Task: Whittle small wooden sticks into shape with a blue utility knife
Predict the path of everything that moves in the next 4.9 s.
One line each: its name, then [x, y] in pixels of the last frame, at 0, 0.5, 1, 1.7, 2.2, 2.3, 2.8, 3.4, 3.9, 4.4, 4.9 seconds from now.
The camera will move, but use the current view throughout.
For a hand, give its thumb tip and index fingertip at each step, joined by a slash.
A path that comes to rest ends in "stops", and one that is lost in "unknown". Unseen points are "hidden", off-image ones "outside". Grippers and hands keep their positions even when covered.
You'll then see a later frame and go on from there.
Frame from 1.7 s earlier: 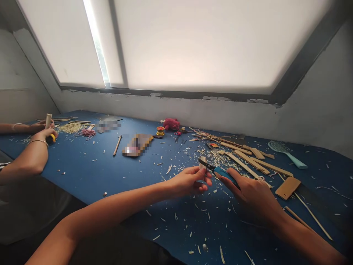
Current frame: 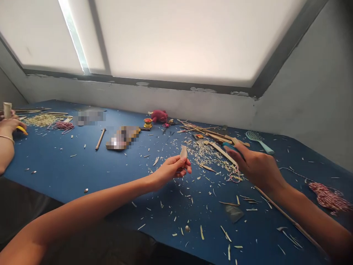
blue utility knife: [231, 149] [204, 168] [207, 165] [255, 140] [208, 163] [206, 166] [199, 172] [204, 168] [212, 163] [280, 135] [230, 151]
small flat wooden piece: [184, 153] [189, 159] [191, 157] [221, 217] [188, 160] [193, 163] [188, 162] [191, 161] [192, 158] [142, 156] [192, 155]
left hand: [186, 155]/[189, 165] [193, 166]/[191, 178] [193, 164]/[190, 175] [215, 216]/[209, 237] [197, 166]/[198, 172] [199, 169]/[199, 176] [189, 169]/[190, 180] [191, 167]/[190, 179] [192, 158]/[188, 172] [138, 164]/[139, 179] [191, 159]/[191, 167]
right hand: [227, 152]/[230, 151] [205, 174]/[214, 171] [207, 172]/[216, 167] [247, 142]/[247, 149] [209, 169]/[215, 166] [205, 173]/[214, 170] [200, 179]/[207, 179] [204, 174]/[213, 171] [210, 170]/[221, 167] [281, 140]/[284, 152] [230, 158]/[236, 156]

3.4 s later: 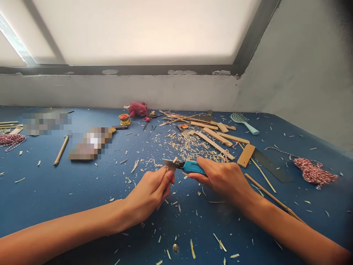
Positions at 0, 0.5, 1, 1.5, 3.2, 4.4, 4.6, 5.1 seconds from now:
blue utility knife: [190, 167] [199, 161] [272, 115] [217, 144] hidden [188, 182] [192, 178] [188, 182]
small flat wooden piece: [173, 163] [172, 162] [100, 175] [170, 159] [158, 179] [168, 178] stops
left hand: [172, 172]/[175, 186] [171, 163]/[169, 181] [91, 190]/[99, 209] [169, 165]/[170, 176] [156, 204]/[166, 210] [171, 169]/[175, 173] [170, 167]/[176, 171] [170, 171]/[177, 173]
right hand: [190, 176]/[201, 168] [196, 171]/[209, 164] [274, 122]/[277, 135] [218, 154]/[225, 149] unknown

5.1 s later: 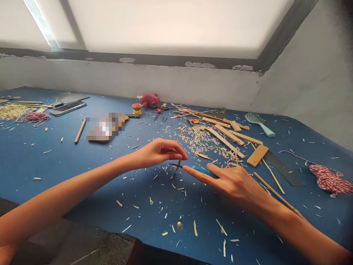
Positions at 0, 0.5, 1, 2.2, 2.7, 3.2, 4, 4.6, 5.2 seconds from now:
blue utility knife: [197, 170] [195, 172] [196, 174] [198, 173] [194, 180] [208, 171] [232, 156] [244, 146] [241, 150]
right hand: [215, 174]/[189, 168] [216, 178]/[187, 168] [213, 179]/[186, 171] [214, 179]/[189, 171] [214, 185]/[183, 177] unknown

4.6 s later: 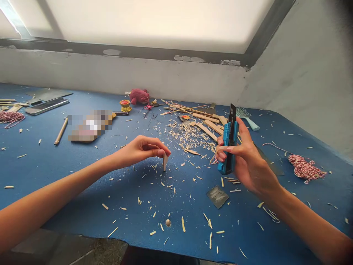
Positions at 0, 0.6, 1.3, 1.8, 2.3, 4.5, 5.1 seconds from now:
blue utility knife: [229, 141] [225, 145] [223, 178] [244, 227] [286, 194] [188, 244] [195, 199]
small flat wooden piece: [165, 162] [165, 162] [164, 163] [165, 158] [149, 138] [129, 119] [128, 120]
left hand: [164, 154]/[171, 154] [165, 154]/[171, 154] [165, 155]/[172, 155] [169, 163]/[174, 154] [154, 139]/[156, 126] [132, 117]/[132, 107] [132, 118]/[133, 108]
right hand: [226, 145]/[235, 116] [218, 154]/[231, 119] [220, 201]/[220, 155] [287, 259]/[246, 225] [327, 206]/[287, 187] outside/[193, 259] [240, 239]/[198, 202]

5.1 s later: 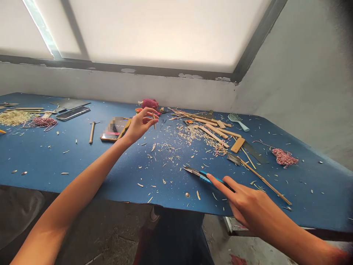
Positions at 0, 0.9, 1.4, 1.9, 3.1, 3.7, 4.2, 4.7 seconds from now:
blue utility knife: [207, 177] [223, 159] [207, 135] [212, 136] [203, 156] [203, 161] [201, 166] [203, 160]
small flat wooden piece: [154, 122] [156, 124] [156, 124] [173, 137] [183, 152] stops
left hand: [158, 121]/[158, 114] [160, 123]/[161, 115] [160, 124]/[160, 116] [175, 137]/[177, 131] [189, 146]/[191, 149] stops
right hand: [240, 199]/[210, 177] [242, 170]/[225, 154] [204, 141]/[200, 135] [219, 148]/[212, 134] [216, 158]/[195, 154] [214, 167]/[198, 156] [215, 169]/[196, 163] [213, 163]/[197, 158]

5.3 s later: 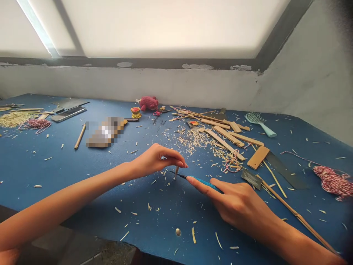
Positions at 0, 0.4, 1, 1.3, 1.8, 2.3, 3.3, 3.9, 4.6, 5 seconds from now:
blue utility knife: [201, 183] [202, 188] [201, 184] [198, 185] [199, 187] [198, 183] [199, 185] [195, 181] [197, 175] [193, 179]
small flat wooden piece: [176, 171] [177, 174] [177, 171] [176, 176] [176, 156] [173, 170] [173, 165] stops
left hand: [183, 164]/[188, 166] [184, 166]/[188, 168] [182, 165]/[190, 164] [184, 170]/[189, 171] [179, 152]/[186, 146] [181, 165]/[189, 166] [175, 158]/[182, 160] [176, 160]/[178, 160] stops
right hand: [218, 191]/[192, 179] [216, 195]/[190, 182] [219, 191]/[194, 182] [215, 193]/[193, 185] [212, 197]/[193, 183] [217, 190]/[193, 183] [213, 193]/[193, 184] [211, 190]/[189, 179] [214, 181]/[191, 175] [206, 189]/[189, 177]

